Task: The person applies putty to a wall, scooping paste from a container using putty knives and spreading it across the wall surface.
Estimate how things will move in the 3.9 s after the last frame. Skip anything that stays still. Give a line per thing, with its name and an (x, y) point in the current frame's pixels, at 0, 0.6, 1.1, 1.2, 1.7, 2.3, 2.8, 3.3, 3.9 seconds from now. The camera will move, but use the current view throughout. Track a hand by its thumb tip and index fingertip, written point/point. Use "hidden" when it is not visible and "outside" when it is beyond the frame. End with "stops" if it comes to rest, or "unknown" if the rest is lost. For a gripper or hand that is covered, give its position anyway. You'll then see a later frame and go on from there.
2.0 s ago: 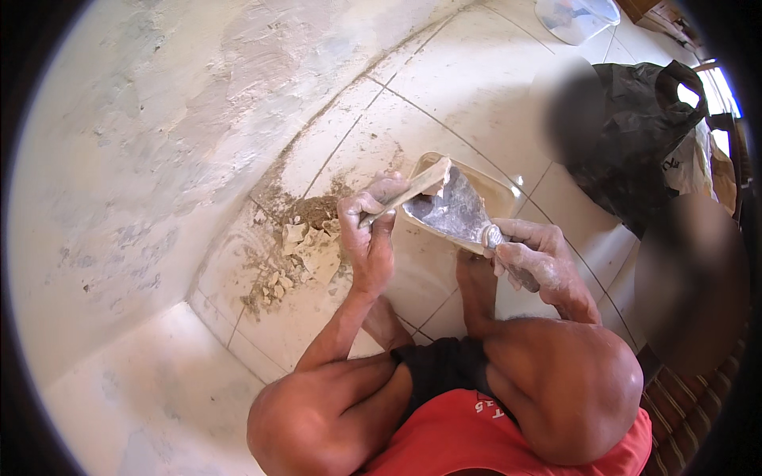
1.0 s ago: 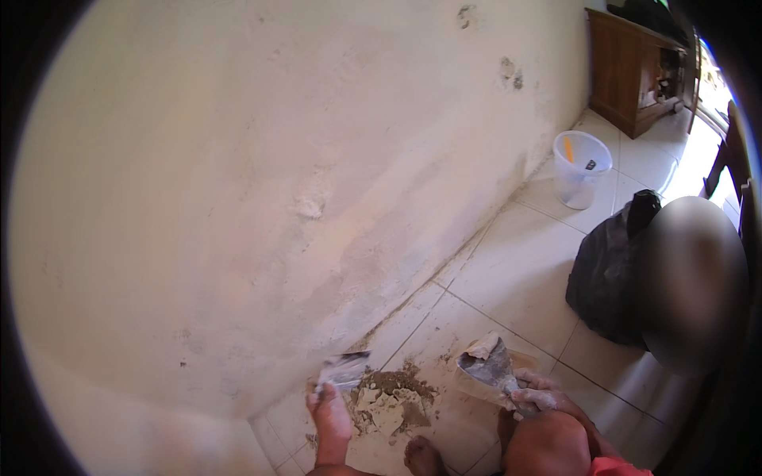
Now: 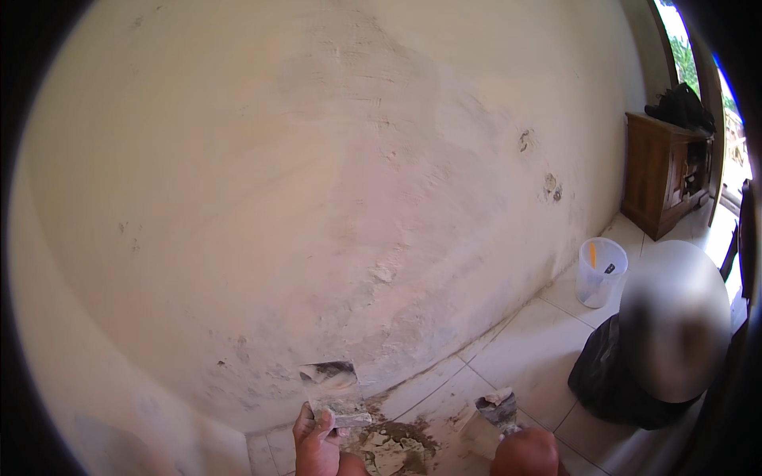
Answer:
putty knife with triangular blade and gray handle: (500, 412) (500, 399) (485, 317) (479, 293) (464, 233) (452, 203) (388, 144) (465, 186) (453, 187)
flat rectangular metal scraper: (335, 394) (337, 401) (388, 413) (379, 421) (238, 459) outside (158, 462) (152, 451) (147, 453)
left hand: (327, 410)/(323, 392) (334, 420)/(330, 400) (384, 428)/(378, 416) (376, 432)/(372, 420) (227, 470)/(228, 468) outside (137, 462)/(141, 460) (130, 451)/(135, 446) (125, 452)/(135, 449)
right hand: (514, 433)/(506, 421) (513, 417)/(505, 405) (501, 318)/(485, 322) (496, 293)/(479, 298) (480, 229)/(469, 238) (456, 198)/(448, 206) (394, 125)/(385, 152) (465, 177)/(454, 197) (456, 182)/(448, 193)

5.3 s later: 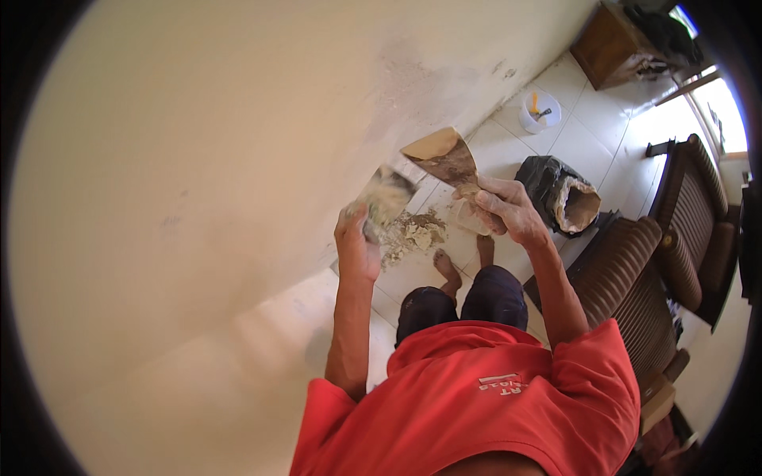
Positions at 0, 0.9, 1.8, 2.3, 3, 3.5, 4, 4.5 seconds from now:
putty knife with triangular blade and gray handle: (454, 169) (461, 222) (465, 159) (448, 142) (436, 139) (422, 133) (374, 132) (423, 147)
flat rectangular metal scraper: (385, 196) (381, 189) (316, 196) (361, 320) (350, 320) (342, 319) (339, 317) (336, 323)
left hand: (362, 208)/(363, 200) (363, 207)/(351, 200) (296, 211)/(283, 206) (350, 325)/(348, 327) (338, 323)/(336, 325) (331, 323)/(330, 324) (326, 322)/(325, 322) (325, 326)/(324, 327)
right hand: (477, 197)/(461, 193) (496, 235)/(481, 250) (471, 170)/(462, 176) (451, 147)/(446, 151) (437, 138)/(431, 142) (422, 133)/(415, 135) (368, 138)/(366, 138) (423, 147)/(419, 152)

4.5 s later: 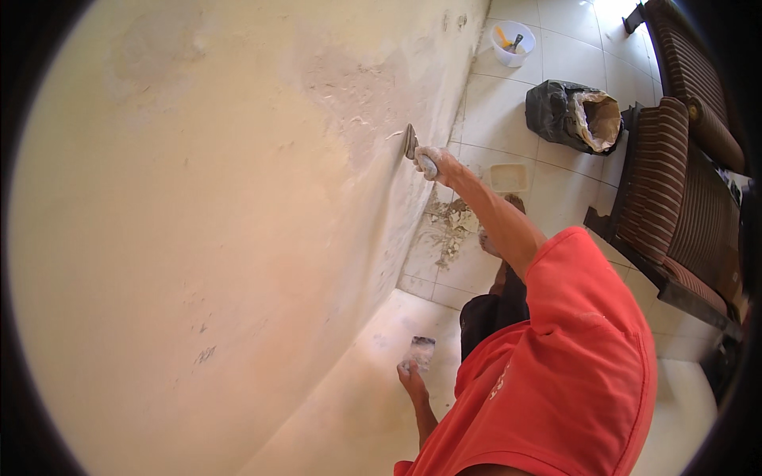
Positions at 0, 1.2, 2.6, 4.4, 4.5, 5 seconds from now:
putty knife with triangular blade and gray handle: (416, 150) (357, 260) (435, 202) (352, 208) (373, 224) (370, 216)
flat rectangular metal scraper: (420, 353) (414, 339) (377, 319) (416, 336) stops
left hand: (412, 362)/(411, 362) (406, 348)/(405, 346) (381, 327)/(376, 324) (411, 346)/(406, 345) stops
right hand: (416, 150)/(414, 156) (360, 271)/(356, 277) (455, 222)/(440, 214) (348, 225)/(351, 213) (367, 219)/(366, 214) (370, 223)/(366, 218)

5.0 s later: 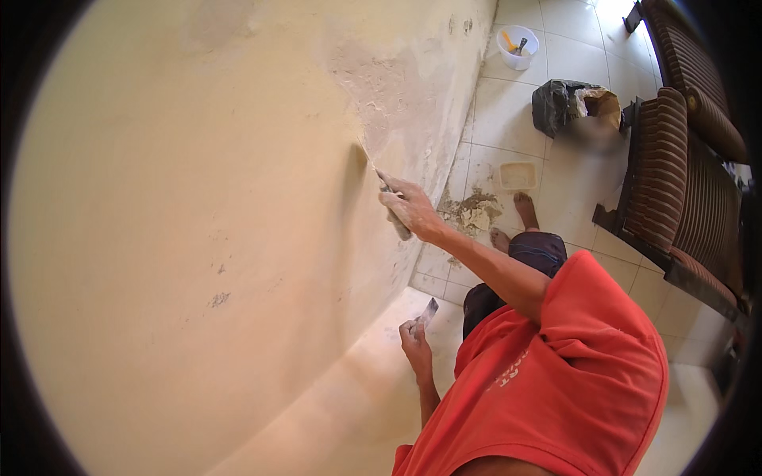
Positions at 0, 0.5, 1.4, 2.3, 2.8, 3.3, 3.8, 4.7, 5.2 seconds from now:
putty knife with triangular blade and gray handle: (386, 188) (366, 192) (435, 255) (501, 182) (558, 191) (535, 163) (530, 174) (512, 177) (518, 175)
flat rectangular metal scraper: (425, 315) (426, 317) (423, 271) (476, 226) (520, 210) (492, 238) (484, 193) (495, 179) (493, 181)
left hand: (419, 325)/(414, 324) (420, 326)/(416, 326) (409, 281)/(407, 275) (459, 238)/(454, 228) (516, 227)/(509, 228) (488, 249)/(486, 249) (480, 198)/(478, 195) (490, 186)/(491, 183) (488, 189)/(488, 186)
right hand: (386, 194)/(382, 191) (365, 205)/(370, 201) (471, 255)/(446, 246) (538, 180)/(514, 170) (585, 173)/(585, 190) (551, 162)/(557, 167) (539, 172)/(542, 171) (517, 179)/(519, 177) (524, 176)/(523, 175)

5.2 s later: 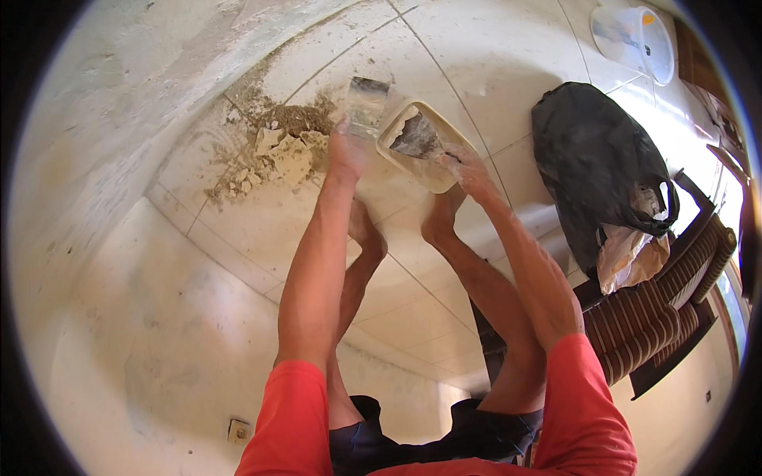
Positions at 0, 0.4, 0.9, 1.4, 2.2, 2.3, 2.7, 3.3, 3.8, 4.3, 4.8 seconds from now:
putty knife with triangular blade and gray handle: (424, 142) (447, 167) (578, 421) hidden hidden hidden hidden hidden hidden hidden hidden
flat rectangular metal scraper: (366, 107) (347, 136) (388, 283) outside outside outside outside outside outside hidden hidden
left hand: (342, 115)/(347, 109) (325, 141)/(322, 138) (311, 326)/(304, 289) outside outside outside outside outside outside unknown
right hand: (435, 158)/(433, 148) (473, 190)/(467, 173) (588, 450)/(593, 412) unknown

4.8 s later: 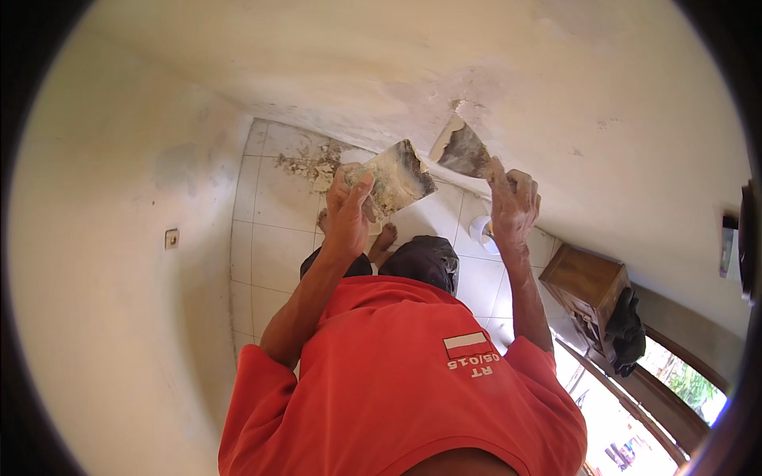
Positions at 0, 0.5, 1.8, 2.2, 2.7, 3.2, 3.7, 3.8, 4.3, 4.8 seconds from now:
putty knife with triangular blade and gray handle: (469, 155) (449, 184) (476, 159) (445, 179) (477, 187) (438, 199) (462, 179) (460, 171) (464, 151) (467, 141)
flat rectangular metal scraper: (395, 178) (386, 174) (391, 176) (402, 176) (385, 152) (396, 167) (348, 194) (342, 202) (343, 211) (346, 212)
left hand: (368, 178)/(364, 167) (364, 167)/(360, 156) (364, 173)/(362, 165) (377, 167)/(373, 160) (363, 162)/(357, 151) (363, 178)/(360, 169) (335, 202)/(331, 198) (331, 207)/(327, 204) (332, 217)/(328, 214) (334, 218)/(330, 214)
right hand: (497, 184)/(498, 161) (482, 197)/(478, 213) (495, 185)/(469, 206) (474, 189)/(459, 207) (495, 221)/(476, 223) (466, 226)/(447, 232) (467, 188)/(456, 193) (466, 177)/(454, 184) (469, 156)/(458, 157) (475, 148)/(461, 145)

